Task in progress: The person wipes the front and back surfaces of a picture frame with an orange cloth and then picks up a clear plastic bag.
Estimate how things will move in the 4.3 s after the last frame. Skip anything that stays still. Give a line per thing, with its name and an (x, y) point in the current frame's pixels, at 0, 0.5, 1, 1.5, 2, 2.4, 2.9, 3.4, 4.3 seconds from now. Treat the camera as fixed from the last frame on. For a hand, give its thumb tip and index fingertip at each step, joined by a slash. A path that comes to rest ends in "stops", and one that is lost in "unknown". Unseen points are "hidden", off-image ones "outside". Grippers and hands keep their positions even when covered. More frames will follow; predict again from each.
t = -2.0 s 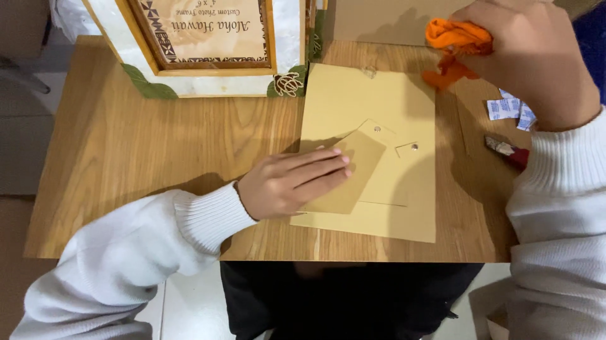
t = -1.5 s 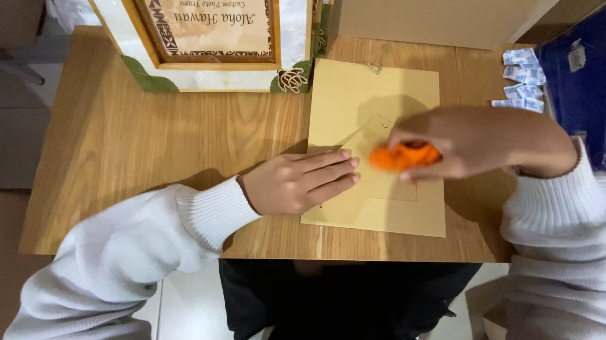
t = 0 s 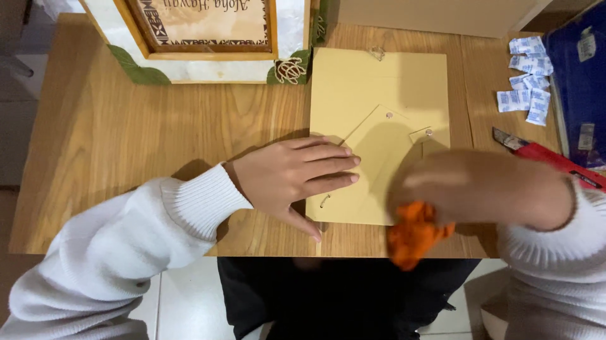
orange cloth: (415, 234) (438, 233) (464, 77) (442, 236) (386, 65) (326, 116) (413, 60) (374, 93) (316, 121)
left hand: (321, 244)/(354, 179) (323, 245)/(353, 178) (326, 237)/(354, 178) (328, 239)/(353, 179) (323, 245)/(356, 179) (328, 234)/(354, 180) (325, 236)/(363, 163) (334, 188)/(323, 93) (324, 211)/(309, 89)
right hand: (427, 214)/(402, 217) (447, 185)/(433, 205) (480, 66)/(471, 48) (430, 249)/(434, 237) (404, 85)/(387, 52) (354, 130)/(313, 113) (420, 79)/(407, 62) (366, 115)/(353, 94) (333, 172)/(299, 138)

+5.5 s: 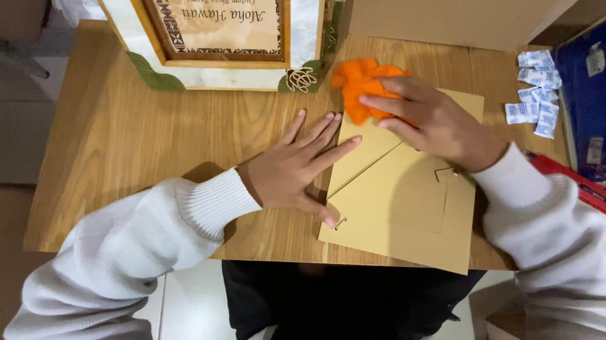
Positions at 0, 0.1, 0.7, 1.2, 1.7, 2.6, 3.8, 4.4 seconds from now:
orange cloth: (365, 85) (361, 80) (362, 70) (400, 30) (414, 129) (451, 116) (480, 111) (467, 92)
left hand: (331, 228)/(355, 140) (331, 230)/(356, 141) (332, 227)/(357, 140) (332, 227)/(359, 140) (332, 227)/(358, 141) (332, 226)/(359, 139) (334, 221)/(361, 137) (337, 269)/(389, 201)
right hand: (384, 124)/(363, 105) (381, 108)/(365, 90) (387, 88)/(389, 47) (430, 30)/outside (454, 79)/(425, 76) (488, 134)/(433, 128) (500, 124)/(463, 128) (472, 99)/(454, 85)

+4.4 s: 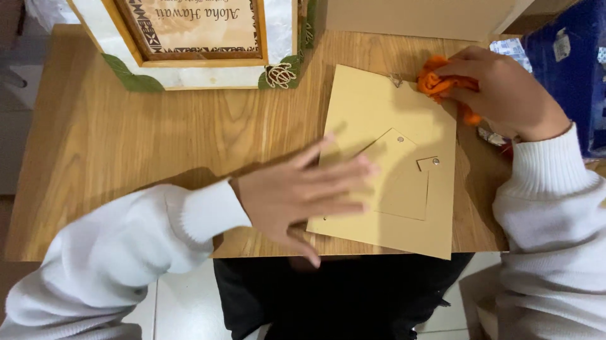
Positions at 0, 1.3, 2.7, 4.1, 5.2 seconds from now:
white and green picture frame: (388, 159) (364, 128) (363, 128) (364, 126) (359, 131)
orange cloth: (443, 82) (439, 113) (382, 246) (274, 259) (335, 58)
left hand: (324, 262)/(370, 191) (327, 206)/(346, 191) (318, 218)/(335, 172) (289, 203)/(323, 107) (291, 212)/(302, 84)
right hand: (448, 89)/(430, 76) (462, 113)/(416, 104) (394, 241)/(365, 240) (300, 235)/(275, 223) (330, 78)/(323, 67)

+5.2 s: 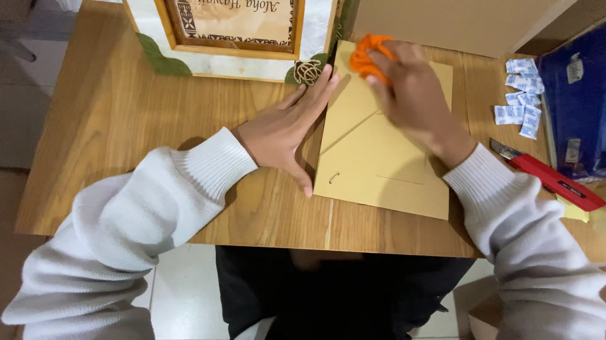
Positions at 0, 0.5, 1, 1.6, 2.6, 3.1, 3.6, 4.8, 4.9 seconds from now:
white and green picture frame: (386, 129) (390, 128) (391, 126) (394, 124) (398, 125) (401, 125) (359, 43) (383, 91) (382, 90)
orange cloth: (371, 57) (397, 58) (434, 127) (410, 240) (451, 74) (455, 76) (462, 74) (473, 53) (468, 66)
left hand: (309, 204)/(335, 79) (310, 205)/(345, 89) (312, 206)/(357, 121) (305, 223)/(365, 119) (365, 199)/(380, 190) (364, 184)/(378, 169) (288, 112)/(269, 83) (312, 100)/(310, 69) (311, 100)/(309, 69)
right hand: (365, 76)/(356, 65) (407, 78)/(387, 64) (447, 140)/(424, 123) (422, 250)/(397, 246) (456, 65)/(450, 62) (457, 66)/(454, 63) (467, 56)/(461, 53) (464, 52)/(471, 37) (461, 60)/(468, 53)

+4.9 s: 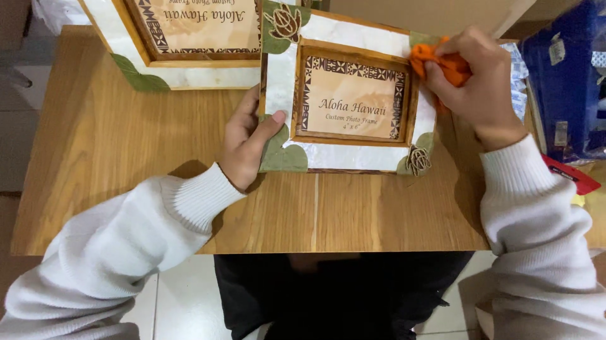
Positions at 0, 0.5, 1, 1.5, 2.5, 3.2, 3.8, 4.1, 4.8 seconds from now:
white and green picture frame: (351, 96) (351, 94) (365, 97) (377, 108) (372, 87) (361, 100) (359, 112) stops
orange cloth: (439, 63) (456, 150) (479, 21) (444, 50) (490, 36) (472, 33) (460, 36) (458, 39) (454, 43)
left hand: (280, 112)/(278, 81) (278, 110)/(275, 79) (281, 126)/(276, 89) (297, 163)/(292, 119) (292, 119)/(277, 71) (285, 120)/(283, 98) (283, 121)/(271, 129) (285, 123)/(267, 133) (287, 123)/(267, 134)
right hand: (432, 58)/(438, 50) (430, 148)/(426, 143) (478, 30)/(491, 2) (392, 108)/(404, 83) (500, 36)/(478, 18) (478, 26)/(463, 24) (458, 35)/(445, 31) (457, 40)/(445, 39) (453, 45)/(441, 47)

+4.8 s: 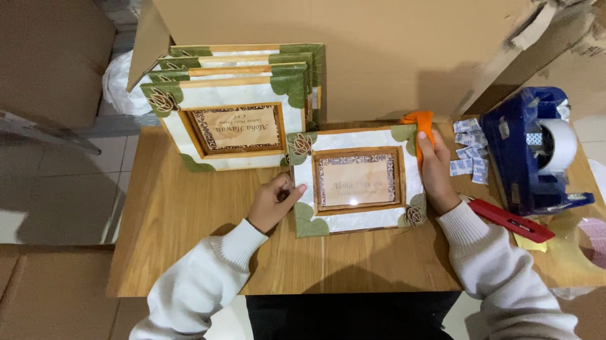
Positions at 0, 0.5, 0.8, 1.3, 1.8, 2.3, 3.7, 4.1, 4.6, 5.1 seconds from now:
white and green picture frame: (357, 180) (357, 183) (355, 181) (353, 185) (369, 189) (366, 189) (270, 133) (230, 141) stops
orange cloth: (421, 127) (420, 128) (418, 127) (392, 132) (314, 182) (322, 231) (394, 166) (393, 170) (383, 173) (378, 159)
left hand: (303, 188)/(289, 196) (304, 191)/(287, 197) (304, 190)/(288, 196) (304, 195)/(298, 165) (305, 212)/(302, 174) (311, 204)/(312, 170) (211, 152)/(188, 131) (168, 153)/(151, 135) (174, 142)/(149, 128) (173, 139)/(141, 123)
right hand: (420, 130)/(413, 129) (419, 129)/(413, 129) (418, 130)/(410, 131) (395, 154)/(385, 133) (327, 206)/(301, 200) (335, 250)/(327, 256) (397, 141)/(396, 144) (394, 144)/(393, 152) (380, 153)/(377, 152) (387, 173)/(364, 163)

